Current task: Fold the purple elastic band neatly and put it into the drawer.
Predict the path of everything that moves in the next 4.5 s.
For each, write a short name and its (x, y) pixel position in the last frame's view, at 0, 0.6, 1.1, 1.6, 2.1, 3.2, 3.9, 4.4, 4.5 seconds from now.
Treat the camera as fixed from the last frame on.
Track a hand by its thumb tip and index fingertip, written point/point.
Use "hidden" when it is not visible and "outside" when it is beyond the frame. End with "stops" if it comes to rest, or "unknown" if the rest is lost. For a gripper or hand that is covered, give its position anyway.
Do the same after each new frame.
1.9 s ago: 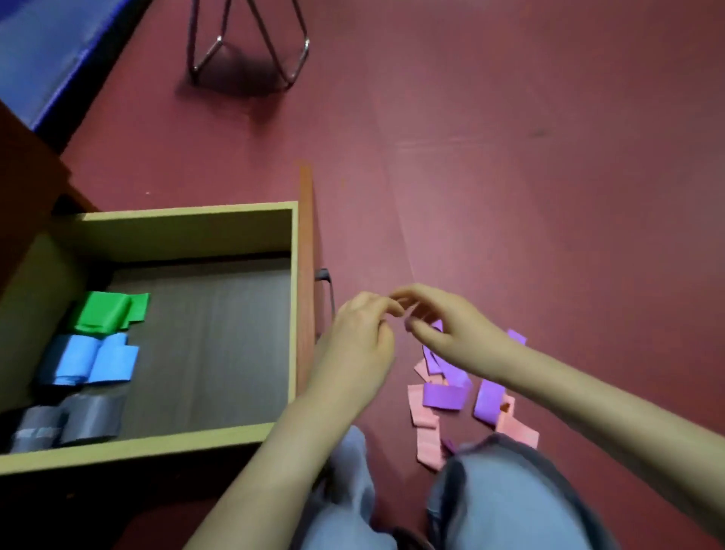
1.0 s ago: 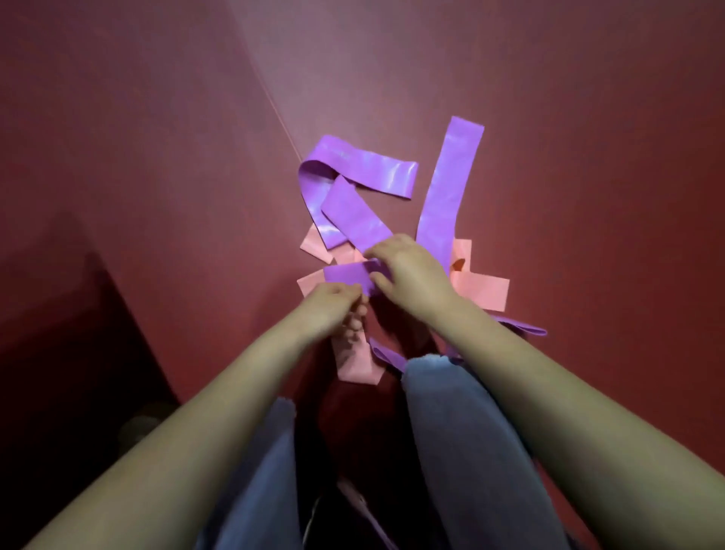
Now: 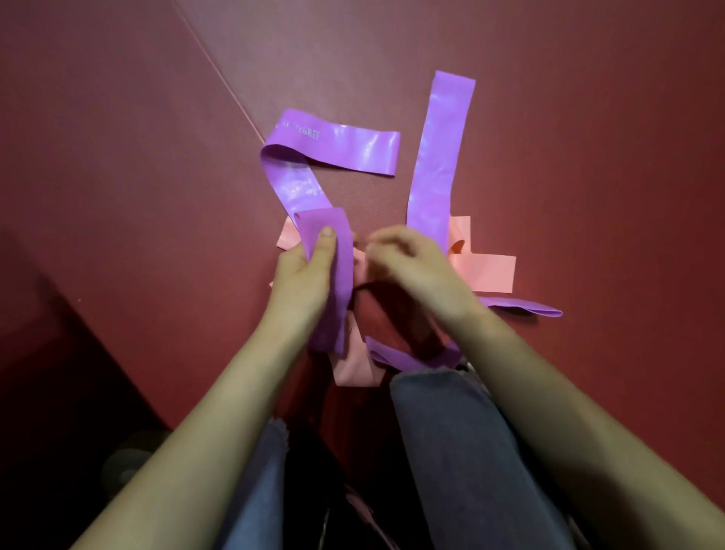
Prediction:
purple elastic band: (333, 272) (352, 264) (355, 286) (335, 274) hidden hidden hidden hidden hidden
purple elastic band: (438, 159) (415, 171) (377, 231) (386, 224) (345, 262) (319, 263) (325, 272) (329, 288) (330, 290)
purple elastic band: (304, 134) (304, 134) (304, 134) (304, 134) (304, 134) (304, 134) (297, 163) (320, 183) (317, 191)
left hand: (328, 225)/(354, 238) (343, 215)/(365, 228) (354, 235)/(368, 243) (319, 226)/(337, 228) (327, 212)/(356, 224) (305, 193)/(336, 206) (307, 217)/(330, 222) (325, 233)/(350, 232) (328, 238)/(346, 236)
right hand: (363, 253)/(356, 245) (409, 183)/(441, 159) (380, 277)/(365, 240) (394, 221)/(398, 198) (356, 262)/(357, 237) (378, 290)/(357, 284) (367, 205)/(367, 199) (384, 251)/(359, 218) (382, 244)/(362, 210)

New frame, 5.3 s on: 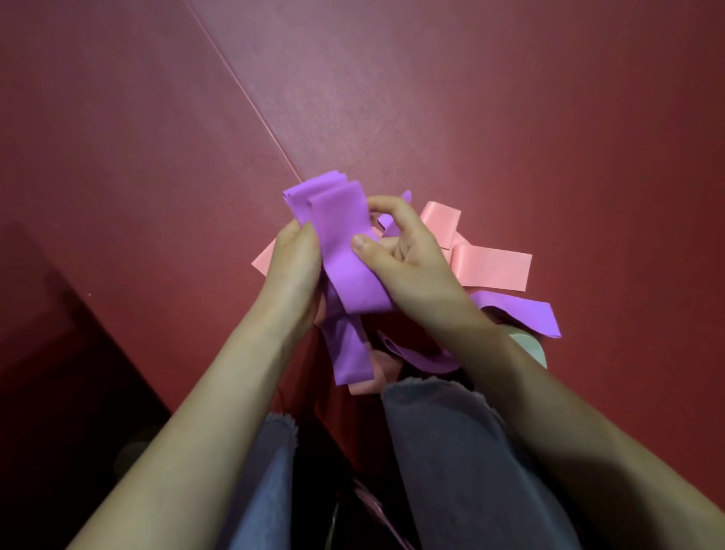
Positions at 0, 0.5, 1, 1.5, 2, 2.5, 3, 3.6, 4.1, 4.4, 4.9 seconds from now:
purple elastic band: (346, 244) (340, 228) (308, 242) (331, 241) (326, 253) (348, 248) (324, 209) hidden hidden hidden hidden
purple elastic band: (498, 304) (498, 304) (498, 304) (479, 307) (477, 311) (466, 297) (388, 352) hidden hidden hidden hidden
left hand: (350, 206)/(364, 210) (322, 187)/(356, 198) (260, 165)/(294, 169) (307, 168)/(346, 184) (302, 176)/(337, 191) (339, 195)/(372, 208) (328, 141)/(373, 173) unknown
right hand: (348, 238)/(353, 215) (356, 255)/(382, 214) (346, 291)/(372, 302) (405, 368)/(411, 324) (416, 365)/(422, 368) (395, 315)/(398, 308) (390, 362)/(374, 344) unknown

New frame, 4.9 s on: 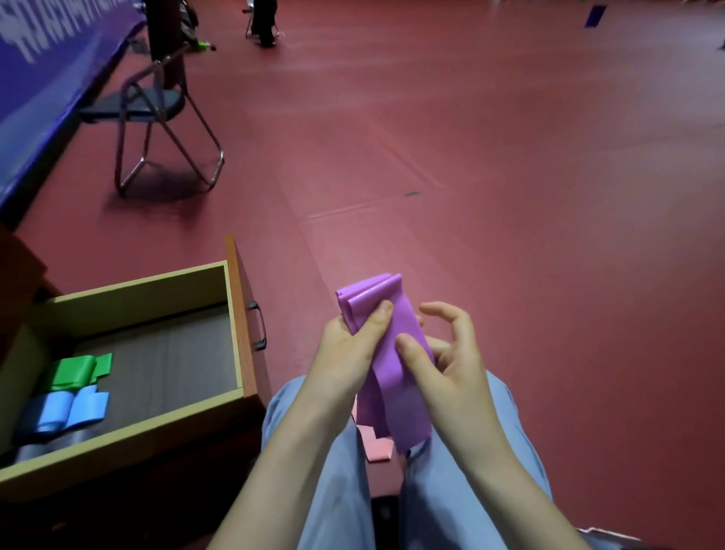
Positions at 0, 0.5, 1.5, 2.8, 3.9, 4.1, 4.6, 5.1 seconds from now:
purple elastic band: (391, 357) (406, 386) (393, 357) (390, 382) (388, 383) (389, 373) (384, 376) (389, 379)
left hand: (393, 301)/(415, 309) (410, 307)/(437, 324) (376, 316)/(399, 337) (405, 335)/(400, 322) (398, 342)/(401, 334) (403, 362)/(401, 343) (393, 362)/(388, 333) (384, 345)/(398, 342)
right hand: (393, 336)/(408, 309) (399, 342)/(409, 308) (404, 297)/(398, 265) (399, 346)/(388, 335) (405, 344)/(390, 325) (393, 356)/(386, 330) (383, 360)/(379, 332) (387, 354)/(394, 315)

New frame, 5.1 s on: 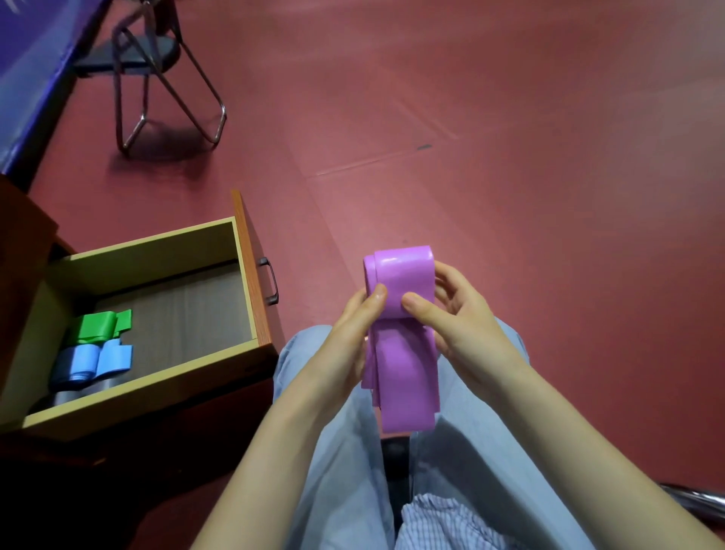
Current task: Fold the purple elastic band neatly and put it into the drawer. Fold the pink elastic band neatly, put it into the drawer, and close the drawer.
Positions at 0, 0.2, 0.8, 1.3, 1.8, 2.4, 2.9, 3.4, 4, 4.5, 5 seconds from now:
purple elastic band: (402, 318) (404, 314) (408, 345) (360, 315) (208, 311) (102, 277) (109, 290) (98, 297) (98, 297) hidden hidden
left hand: (397, 286)/(410, 287) (366, 292)/(419, 320) (399, 298)/(427, 318) (359, 292)/(350, 278) (195, 291)/(184, 294) (90, 276)/(75, 276) (93, 292)/(89, 302) (116, 277)/(112, 270) (326, 247)/(328, 238) (363, 323)/(364, 323) (364, 347)/(354, 343)
right hand: (400, 298)/(407, 260) (400, 300)/(422, 252) (455, 364)/(420, 351) (383, 334)/(354, 309) (214, 314)/(219, 298) (105, 276)/(110, 280) (111, 291)/(119, 290) (126, 286)/(145, 278) (357, 270)/(349, 264) (408, 315)/(406, 309) (394, 354)/(397, 346)

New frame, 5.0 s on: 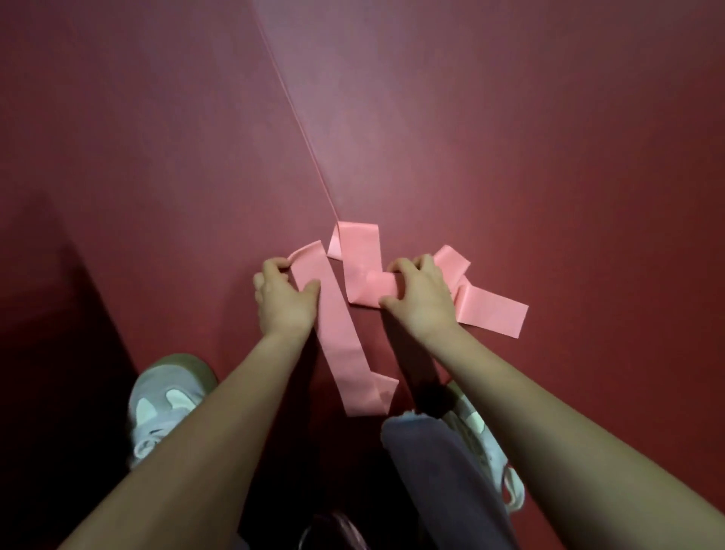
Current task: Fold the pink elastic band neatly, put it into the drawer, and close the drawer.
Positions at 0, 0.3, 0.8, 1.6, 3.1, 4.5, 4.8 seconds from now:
pink elastic band: (339, 335) (339, 333) (345, 316) (342, 302) (349, 299) (359, 310) (359, 312)
pink elastic band: (362, 268) (371, 254) (359, 241) (370, 258) (347, 238) (373, 229) (376, 236)
pink elastic band: (476, 297) (476, 297) (476, 297) (476, 297) (476, 297) (431, 254) (423, 274)
left hand: (314, 281)/(289, 266) (304, 250)/(303, 256) (330, 248)/(298, 243) (302, 235)/(313, 232) (333, 202)/(346, 210) (362, 203)/(368, 224) (368, 218)/(381, 216)
right hand: (383, 302)/(388, 274) (410, 288)/(413, 279) (368, 253)/(376, 226) (368, 237)/(366, 217) (404, 285)/(406, 273) (387, 248)/(383, 247) (392, 228)/(387, 204)

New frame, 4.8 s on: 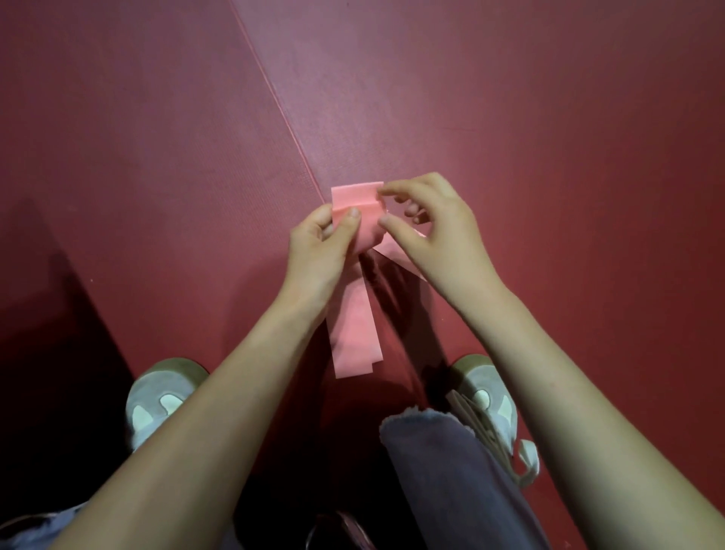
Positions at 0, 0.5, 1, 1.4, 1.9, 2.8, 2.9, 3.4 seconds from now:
pink elastic band: (355, 306) (354, 307) (339, 296) (338, 298) hidden hidden hidden hidden
pink elastic band: (365, 227) (367, 231) (328, 237) (328, 239) (385, 128) hidden hidden hidden
pink elastic band: (399, 252) (399, 252) (446, 261) (387, 240) hidden hidden hidden hidden
left hand: (357, 209)/(369, 205) (358, 212)/(369, 201) (307, 193)/(322, 196) (309, 198)/(323, 201) (364, 92)/(389, 102) unknown
right hand: (381, 217)/(375, 193) (373, 208)/(376, 198) (370, 233)/(386, 211) (394, 225)/(402, 224) (505, 176)/(523, 151) unknown

